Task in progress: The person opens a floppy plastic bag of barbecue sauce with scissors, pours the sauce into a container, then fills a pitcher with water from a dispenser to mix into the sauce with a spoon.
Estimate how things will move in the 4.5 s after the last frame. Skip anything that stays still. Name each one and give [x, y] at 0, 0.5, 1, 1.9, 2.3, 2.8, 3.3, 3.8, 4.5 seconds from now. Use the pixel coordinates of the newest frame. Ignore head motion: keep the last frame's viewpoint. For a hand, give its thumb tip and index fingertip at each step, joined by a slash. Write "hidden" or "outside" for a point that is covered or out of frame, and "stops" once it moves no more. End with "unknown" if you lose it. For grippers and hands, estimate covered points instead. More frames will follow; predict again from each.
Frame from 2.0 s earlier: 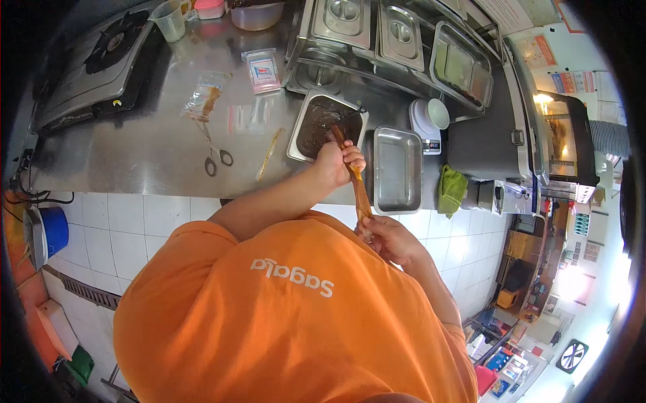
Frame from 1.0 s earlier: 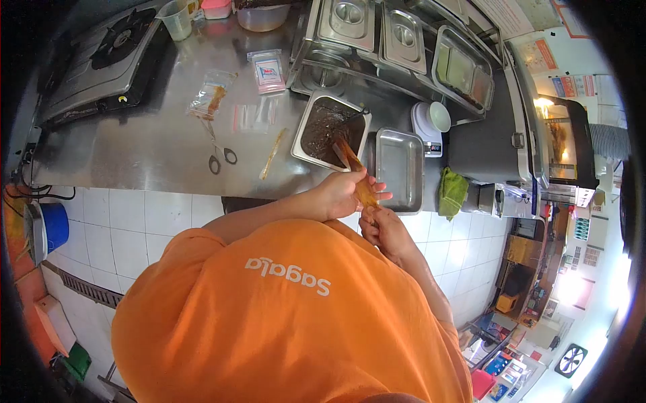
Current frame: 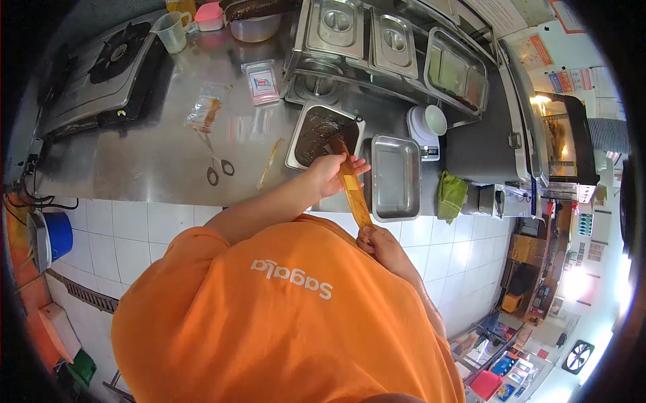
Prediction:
floppy plastic barbecue sauce bag: [352, 191] [353, 189] [352, 182] [347, 171] [345, 174] [345, 173] [330, 312] outside outside
thin sauce-stained plastic strip: [270, 163] [270, 163] [270, 163] [271, 159] [272, 158] [241, 144] [347, 291] outside hidden
left hand: [344, 154]/[354, 158] [338, 144]/[347, 146] [336, 145]/[346, 149] [271, 167]/[257, 165] [270, 177]/[260, 170] [239, 155]/[237, 154] [312, 296]/[315, 286] outside outside
right hand: [367, 227]/[365, 243] [370, 228]/[369, 245] [354, 201]/[362, 177] [354, 189]/[351, 175] [350, 191]/[348, 178] [342, 181]/[338, 173] [315, 312]/[320, 295] outside outside

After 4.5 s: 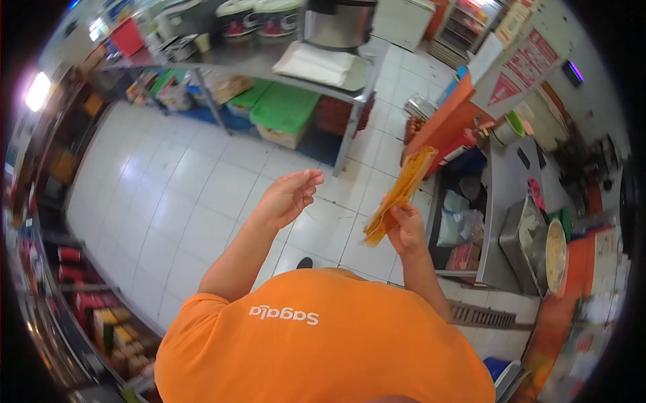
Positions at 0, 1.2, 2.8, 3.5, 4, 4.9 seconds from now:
floppy plastic barbecue sauce bag: [400, 194] [410, 51] hidden hidden hidden hidden
left hand: [310, 173]/[317, 174] [359, 111]/[354, 115] [389, 130]/[388, 138] [382, 212]/[379, 218] [391, 318]/[391, 320] outside
right hand: [395, 208]/[388, 196] [410, 50]/[408, 52] [401, 57]/[403, 59] [343, 140]/[347, 143] [267, 286]/[277, 286] [211, 370]/[215, 365]

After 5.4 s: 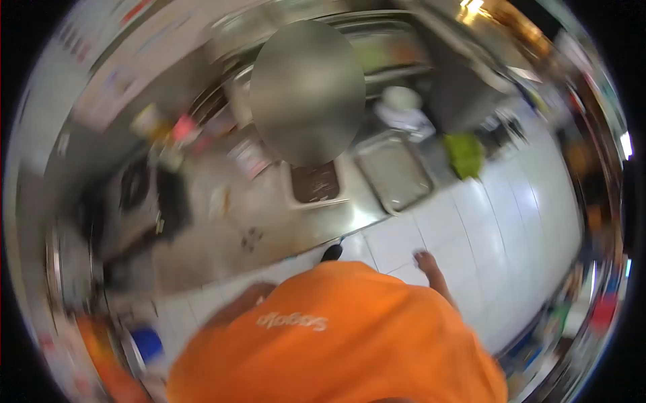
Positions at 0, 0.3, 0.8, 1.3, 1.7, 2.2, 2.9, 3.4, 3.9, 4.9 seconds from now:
left hand: [280, 276]/[283, 276] [235, 212]/[236, 221] [367, 238]/[364, 242] [457, 226]/[455, 225] [514, 215]/[513, 213] [576, 270]/[574, 267] [569, 268]/[568, 265] [599, 298]/[598, 297] [599, 316]/[598, 316] unknown
right hand: [413, 256]/[414, 255] [415, 281]/[418, 276] [431, 269]/[431, 269] [485, 317]/[480, 317] [495, 336]/[490, 337] [514, 347]/[512, 346] unknown

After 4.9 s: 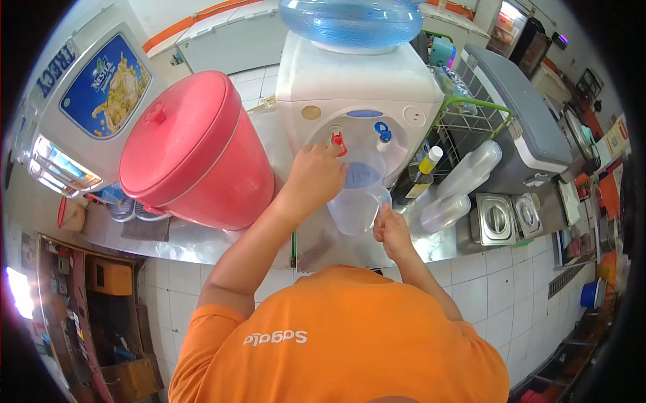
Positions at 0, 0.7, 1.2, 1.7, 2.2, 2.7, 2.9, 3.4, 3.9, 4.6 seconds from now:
large clear plastic pitcher: [356, 193] [356, 186] [350, 185] [341, 193] stops
left hand: [343, 167]/[339, 161] [324, 170]/[333, 150] [324, 170]/[331, 152] [324, 173]/[329, 154] [324, 173]/[329, 156] [324, 173]/[328, 156] [324, 172]/[329, 155] [324, 171]/[330, 156] stops
right hand: [387, 204]/[384, 227] [385, 203]/[381, 227] [379, 209]/[376, 231] [383, 216]/[375, 232] [383, 219]/[374, 232] [387, 214]/[375, 231] stops

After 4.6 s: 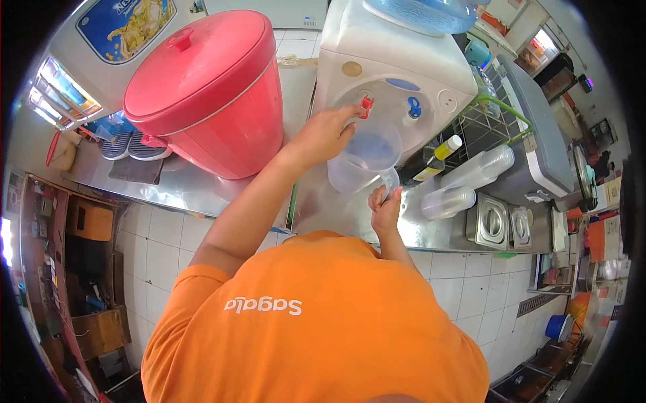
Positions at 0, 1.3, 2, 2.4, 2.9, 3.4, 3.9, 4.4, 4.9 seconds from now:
right hand: [401, 186]/[381, 202] [408, 181]/[388, 195] [417, 175]/[395, 193] stops

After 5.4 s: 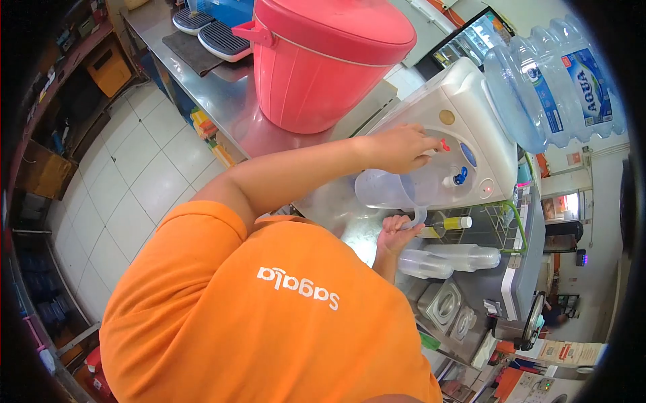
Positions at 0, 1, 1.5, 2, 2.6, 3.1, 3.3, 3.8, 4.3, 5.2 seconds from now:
large clear plastic pitcher: [394, 185] [370, 198] [371, 204] [371, 204] [371, 204] [371, 204] [371, 204] [371, 204] [371, 204] [347, 397]
left hand: [421, 161]/[435, 153] [217, 293]/[212, 293] [281, 330]/[261, 316] [272, 338]/[249, 318] stops
right hand: [425, 225]/[401, 229] [397, 243]/[374, 245] [313, 319]/[315, 311] [286, 335]/[293, 315] [286, 335]/[291, 317] unknown

